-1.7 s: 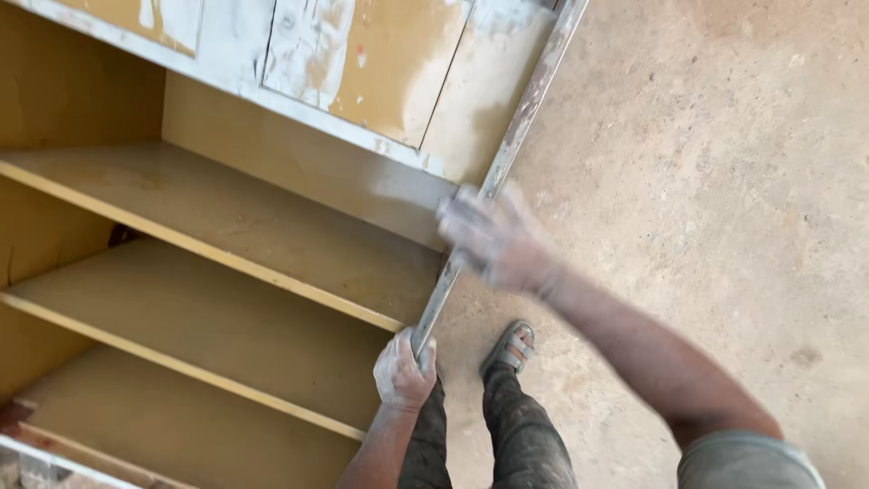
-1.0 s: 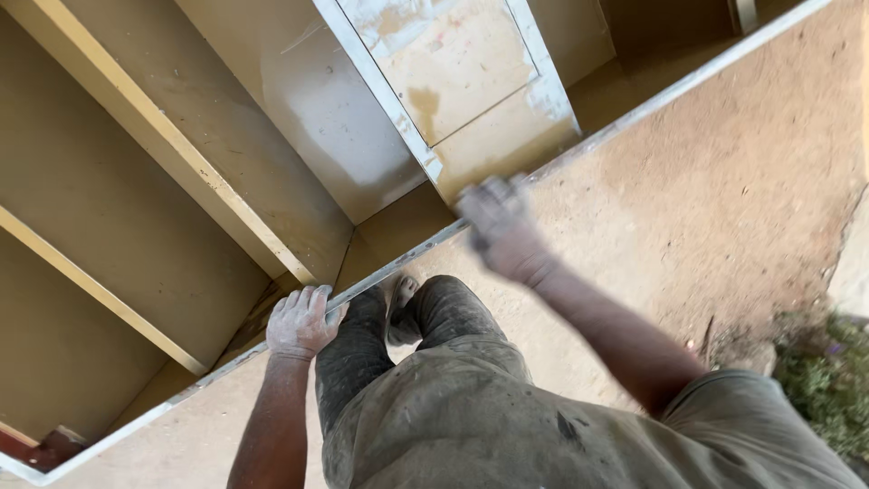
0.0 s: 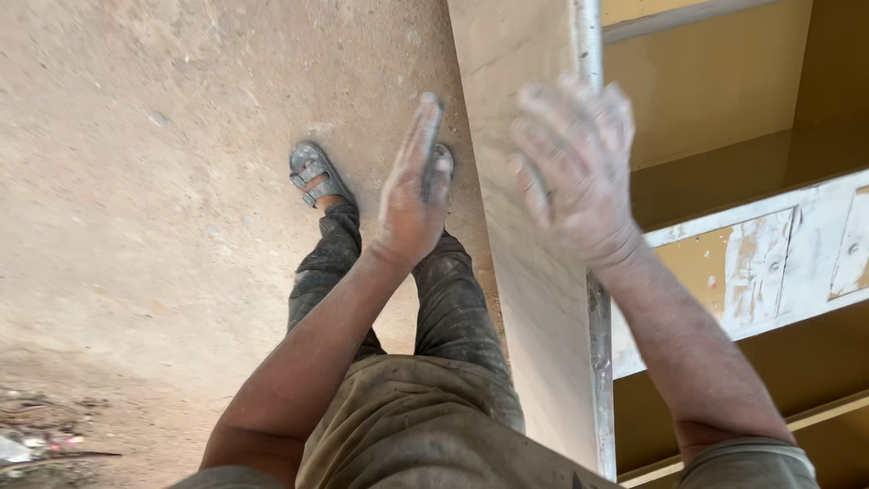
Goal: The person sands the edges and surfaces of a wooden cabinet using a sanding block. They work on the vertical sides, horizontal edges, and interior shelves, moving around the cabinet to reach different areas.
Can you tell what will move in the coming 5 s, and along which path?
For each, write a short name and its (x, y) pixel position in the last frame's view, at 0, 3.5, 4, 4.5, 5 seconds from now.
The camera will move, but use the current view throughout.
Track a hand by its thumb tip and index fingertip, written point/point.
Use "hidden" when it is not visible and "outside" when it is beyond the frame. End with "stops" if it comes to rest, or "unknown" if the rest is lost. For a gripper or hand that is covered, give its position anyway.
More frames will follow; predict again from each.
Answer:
grey folded sandpaper pad: (433, 149) (516, 218) (563, 239) (571, 178) (592, 74)
left hand: (456, 171)/(444, 124) (508, 157)/(494, 132) (560, 216)/(545, 151) (586, 171)/(563, 108) (629, 67)/(596, 8)
right hand: (515, 167)/(512, 133) outside outside outside outside

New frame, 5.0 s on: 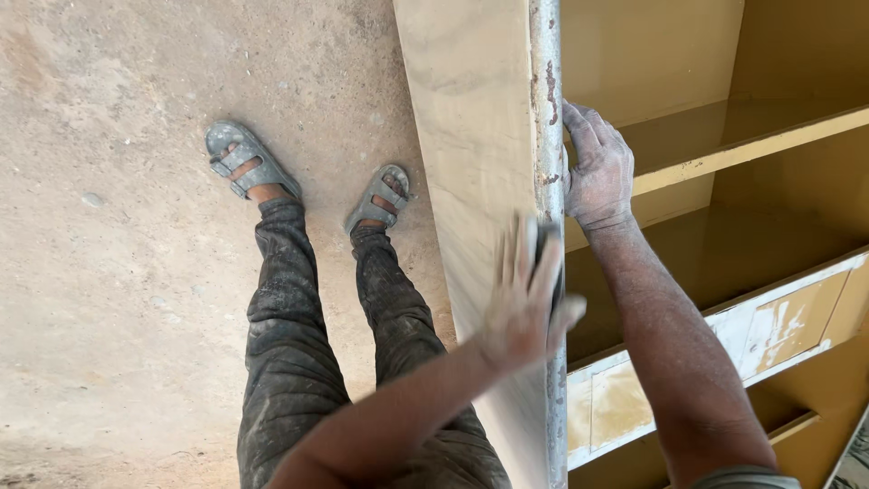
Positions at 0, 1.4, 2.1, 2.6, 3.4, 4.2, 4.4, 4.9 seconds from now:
grey folded sandpaper pad: (547, 265) hidden (531, 274) (496, 244) (481, 195) (436, 211) (440, 219) (469, 280)
left hand: (580, 269)/(552, 201) (517, 89)/(508, 38) (544, 265)/(537, 195) (506, 257)/(500, 202) (446, 183)/(443, 154) (423, 174)/(424, 165) (435, 191)/(428, 170) (467, 250)/(459, 212)
right hand: (558, 134)/(570, 104) (559, 131)/(574, 103) (565, 144)/(575, 103) (545, 191)/(549, 154) (555, 224)/(557, 191) (561, 220)/(562, 192) (560, 220)/(562, 192) (563, 225)/(564, 198)

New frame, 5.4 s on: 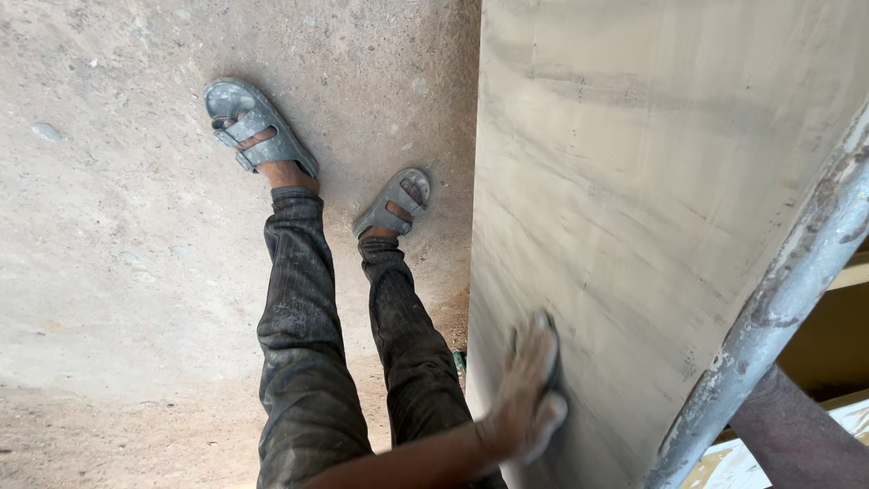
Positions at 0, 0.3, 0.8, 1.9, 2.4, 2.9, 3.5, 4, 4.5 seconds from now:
grey folded sandpaper pad: (554, 360) (544, 260) (598, 409) (677, 50) (665, 408) outside outside outside outside
left hand: (562, 307)/(544, 230) (552, 249)/(544, 190) (601, 369)/(596, 274) (676, 163)/(658, 67) (695, 395)/(688, 299) unknown
right hand: (675, 308)/(681, 274) (673, 303)/(679, 270) (671, 285)/(677, 254) (628, 253)/(645, 235) (620, 236)/(631, 220) (606, 234)/(619, 194) (733, 170)/(727, 116) outside outside

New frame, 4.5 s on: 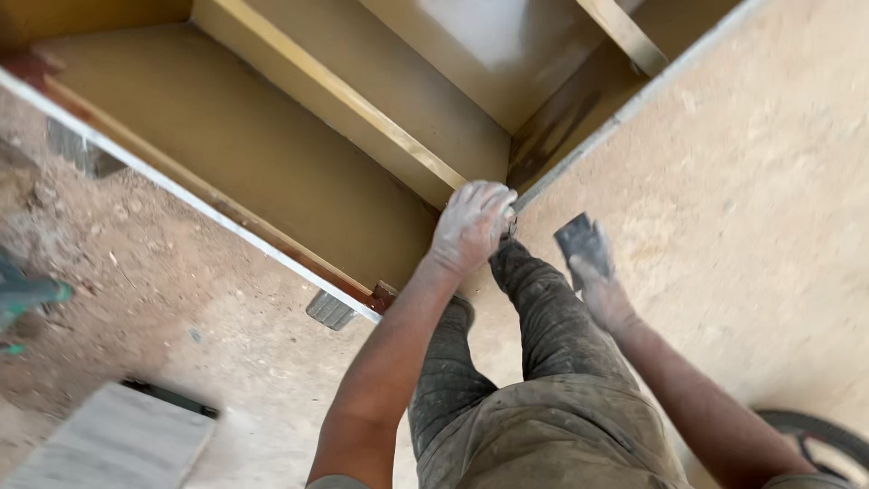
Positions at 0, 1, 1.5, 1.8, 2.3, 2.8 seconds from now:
grey folded sandpaper pad: (581, 247) (471, 268) (504, 225) (462, 271) (455, 237) (519, 136)
left hand: (510, 215)/(512, 195) (462, 188)/(467, 170) (465, 188)/(472, 173) unknown
right hand: (574, 253)/(596, 231) (463, 246)/(506, 225) (484, 229)/(525, 203) (463, 254)/(482, 231) (487, 205)/(466, 208) (527, 130)/(522, 123)

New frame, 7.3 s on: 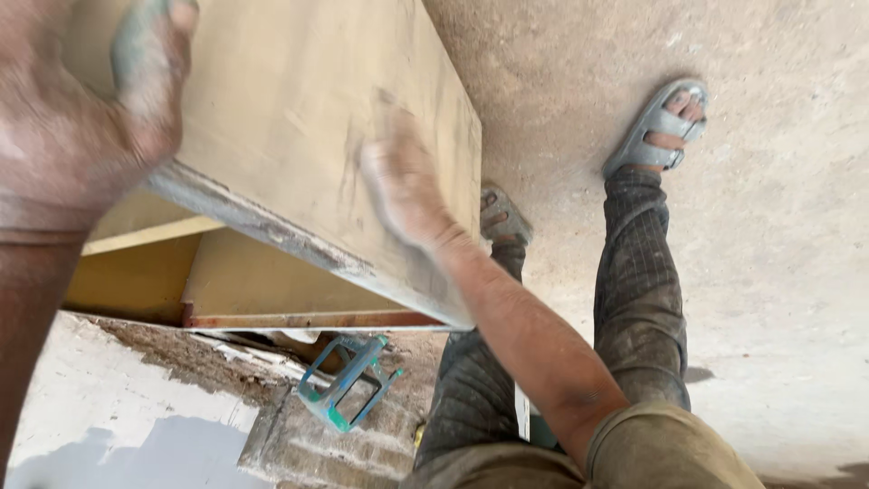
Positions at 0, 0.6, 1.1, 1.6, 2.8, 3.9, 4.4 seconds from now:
grey folded sandpaper pad: (387, 143) (385, 115) (412, 13) (432, 51) outside (435, 68) (455, 135)
left hand: (172, 58)/(131, 1) (181, 92)/(153, 35) (186, 162)/(149, 102) (187, 178)/(150, 122) (153, 188)/(165, 150) (194, 225)/(159, 188) (204, 109)/(153, 71)
right hand: (371, 143)/(382, 82) (383, 124)/(375, 74) (375, 7)/outside (423, 46)/(425, 28) (344, 49)/outside outside (441, 91)/(443, 84)

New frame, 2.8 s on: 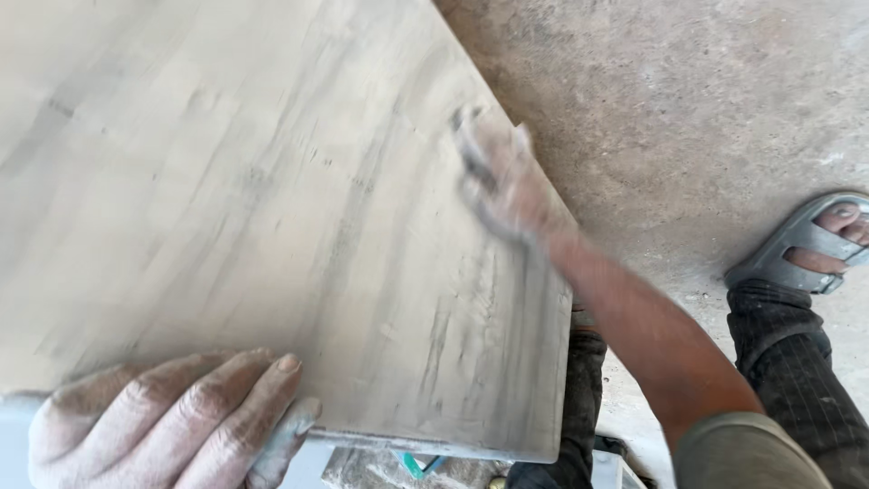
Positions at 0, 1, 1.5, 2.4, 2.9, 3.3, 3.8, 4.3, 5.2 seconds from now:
grey folded sandpaper pad: (471, 156) (530, 215) (548, 262) (563, 351) (556, 389) (549, 445) (551, 377) (557, 263) (557, 205)
left hand: (272, 397)/(283, 365) (301, 396)/(278, 365) (315, 333)/(280, 306) (424, 430)/(416, 394) (405, 431)/(398, 399) (418, 433)/(414, 403) (452, 475)/(431, 408) (443, 447)/(395, 418) (511, 455)/(503, 422)
right hand: (441, 218)/(444, 131) (479, 104)/(496, 69) (535, 233)/(539, 206) (571, 334)/(573, 300) (540, 370)/(565, 316) (537, 414)/(554, 342) (543, 349)/(552, 307) (547, 256)/(554, 240) (558, 216)/(548, 218)

